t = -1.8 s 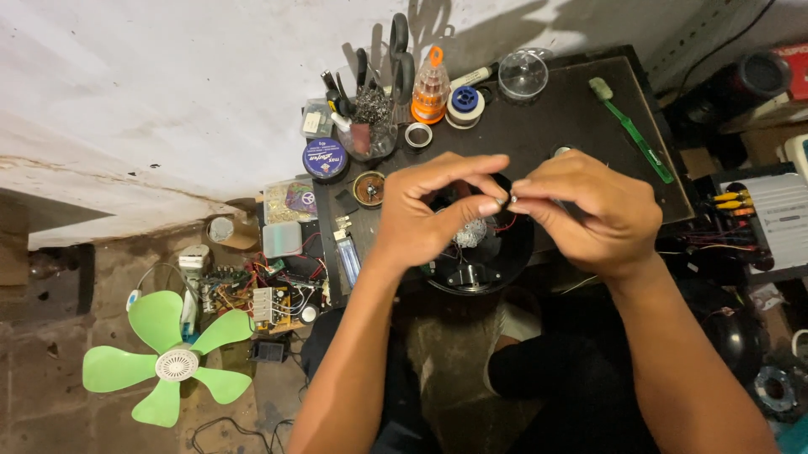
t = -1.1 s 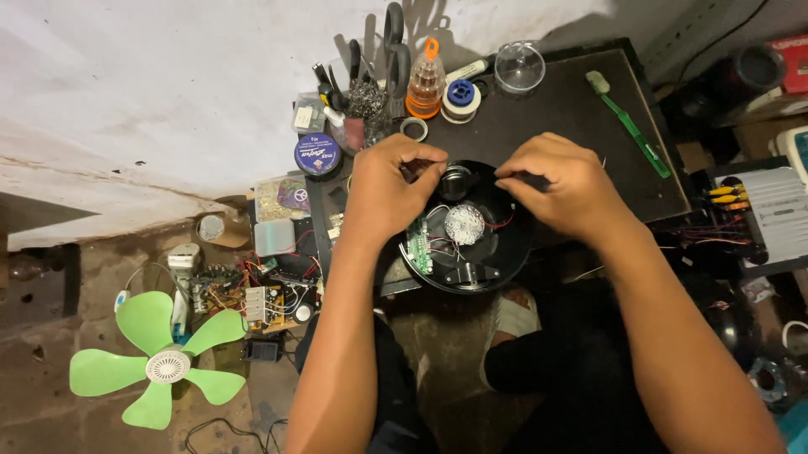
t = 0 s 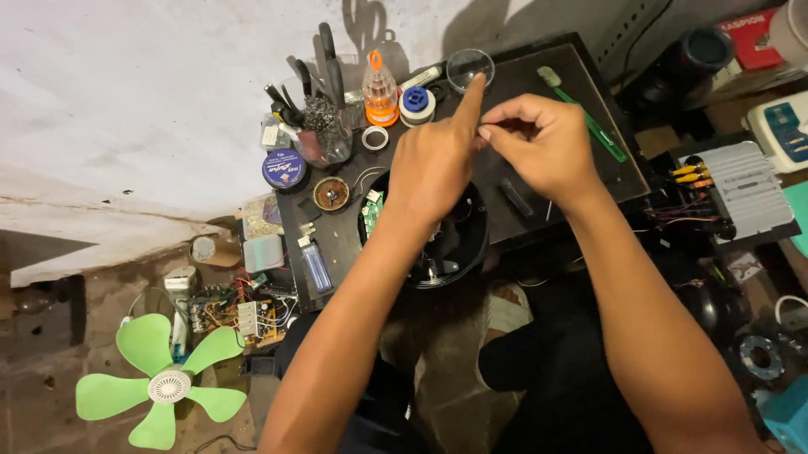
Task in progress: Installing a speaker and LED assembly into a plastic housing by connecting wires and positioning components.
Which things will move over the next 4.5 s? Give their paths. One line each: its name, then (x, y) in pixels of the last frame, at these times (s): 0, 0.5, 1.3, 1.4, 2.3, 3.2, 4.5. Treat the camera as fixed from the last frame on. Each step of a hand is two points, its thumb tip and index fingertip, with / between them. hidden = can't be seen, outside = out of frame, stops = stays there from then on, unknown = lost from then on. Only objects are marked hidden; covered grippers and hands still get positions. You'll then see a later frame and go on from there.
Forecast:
small black plastic bracket: hidden hidden hidden hidden hidden (399, 174) (415, 171)
small round speaker: (419, 152) (434, 133) (410, 181) stops
left hand: (478, 141)/(479, 77) (442, 144)/(444, 102) (405, 185)/(408, 178) (404, 184)/(405, 177) (400, 181)/(401, 174) (391, 190)/(392, 164) (411, 187)/(412, 166)
right hand: (483, 127)/(483, 124) (470, 133)/(469, 122) (469, 143)/(465, 134) (468, 134)/(463, 126) (418, 179)/(421, 176) (416, 177)/(420, 175) (441, 166)/(442, 160)

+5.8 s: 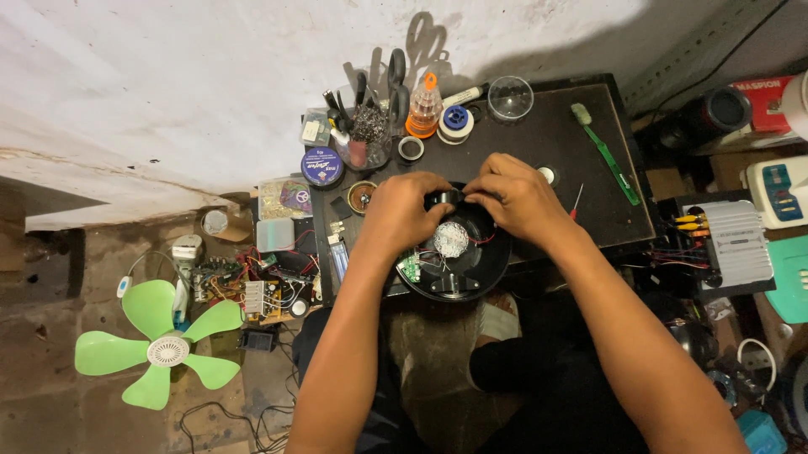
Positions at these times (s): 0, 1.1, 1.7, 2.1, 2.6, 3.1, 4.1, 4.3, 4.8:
red-handled precision screwdriver: (574, 208) (574, 208) (574, 208) (589, 213) (514, 172) (503, 175) (489, 184) (497, 178) (505, 176)
right hand: (468, 196)/(469, 192) (468, 196)/(473, 196) (565, 212)/(591, 230) (581, 211)/(584, 218) (505, 174)/(500, 161) (503, 178)/(494, 167) (489, 183)/(482, 175) (490, 179)/(484, 174) (495, 170)/(488, 162)

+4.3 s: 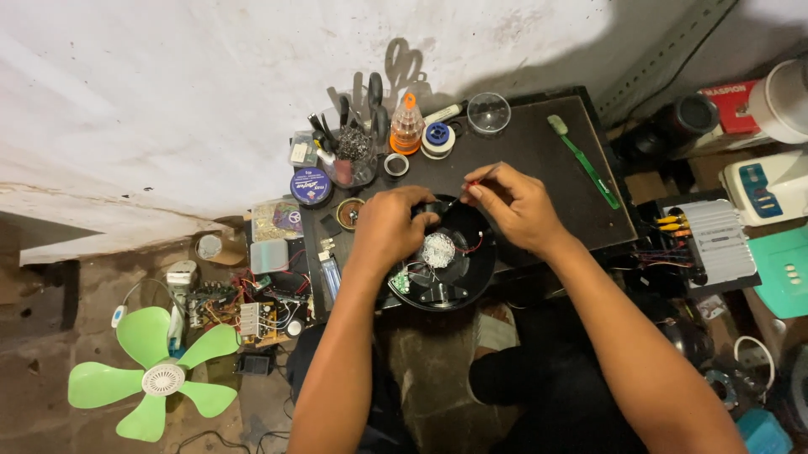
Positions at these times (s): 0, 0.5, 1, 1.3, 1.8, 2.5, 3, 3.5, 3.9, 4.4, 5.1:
right hand: (470, 189)/(464, 184) (474, 180)/(468, 173) (468, 182)/(465, 175) (466, 184)/(462, 177) (464, 184)/(462, 180) (458, 189)/(471, 182) (457, 179)/(470, 174) (453, 184)/(469, 183) (449, 184)/(465, 183) (452, 178)/(466, 173) (448, 185)/(460, 181)

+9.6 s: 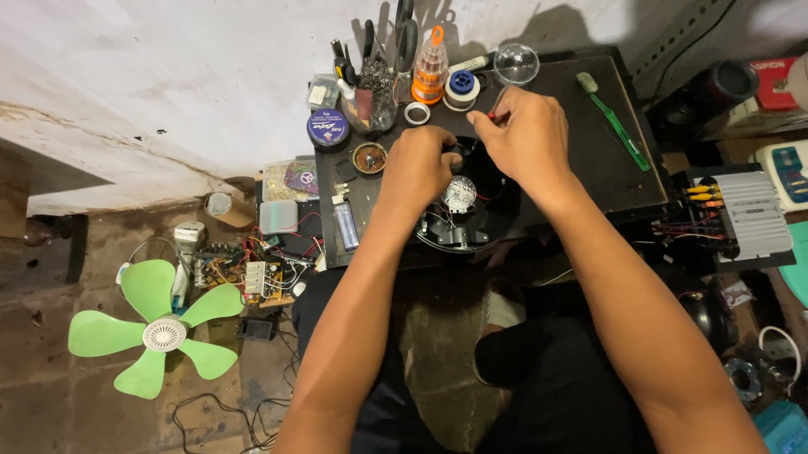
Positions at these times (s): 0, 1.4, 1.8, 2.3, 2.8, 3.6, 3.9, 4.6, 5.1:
red-handled precision screwdriver: (492, 113) (530, 100) (532, 104) (521, 108) (516, 99) (533, 104) (533, 104) (531, 104) (522, 110)
small black plastic bracket: (461, 148) (462, 148) (461, 147) (463, 151) (457, 145) (478, 125) (478, 125) (478, 127) (475, 118)
tiny silver screw: hidden hidden (473, 145) (473, 145) (480, 133) (495, 105) (496, 105) (495, 104) (477, 102)
left hand: (453, 158)/(453, 147) (459, 161)/(453, 145) (457, 156)/(450, 145) (458, 163)/(452, 150) (460, 148)/(452, 138) (470, 131)/(479, 119) (468, 127)/(480, 117) (471, 127)/(483, 121) (478, 117)/(483, 126)
right hand: (479, 116)/(494, 122) (514, 87)/(515, 124) (527, 94)/(516, 87) (516, 107)/(506, 106) (519, 108)/(511, 92) (498, 110)/(493, 98) (498, 109)/(496, 99) (498, 109)/(497, 102) (484, 115)/(486, 107)

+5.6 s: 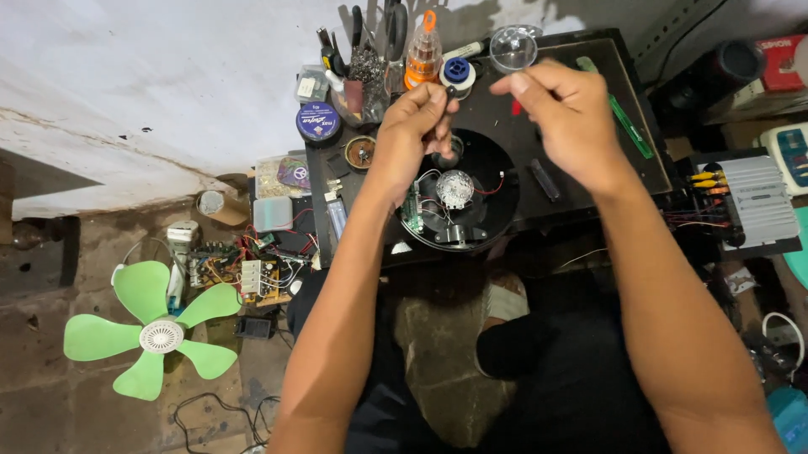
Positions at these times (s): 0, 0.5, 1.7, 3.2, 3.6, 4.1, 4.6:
red-handled precision screwdriver: (518, 105) (540, 91) (493, 114) stops
small black plastic bracket: (447, 101) (424, 110) (431, 112) (426, 115) (432, 117) (438, 117) (440, 120)
left hand: (444, 93)/(453, 113) (431, 83)/(440, 112) (440, 85)/(442, 114) (433, 85)/(442, 113) (440, 85)/(448, 114) (445, 90)/(458, 115) (452, 92)/(453, 121)
right hand: (515, 80)/(496, 87) (542, 80)/(517, 85) (497, 123)/(485, 112) (480, 123)/(490, 110) (486, 122)/(469, 106) (488, 116)/(476, 101) (499, 118)/(478, 105)

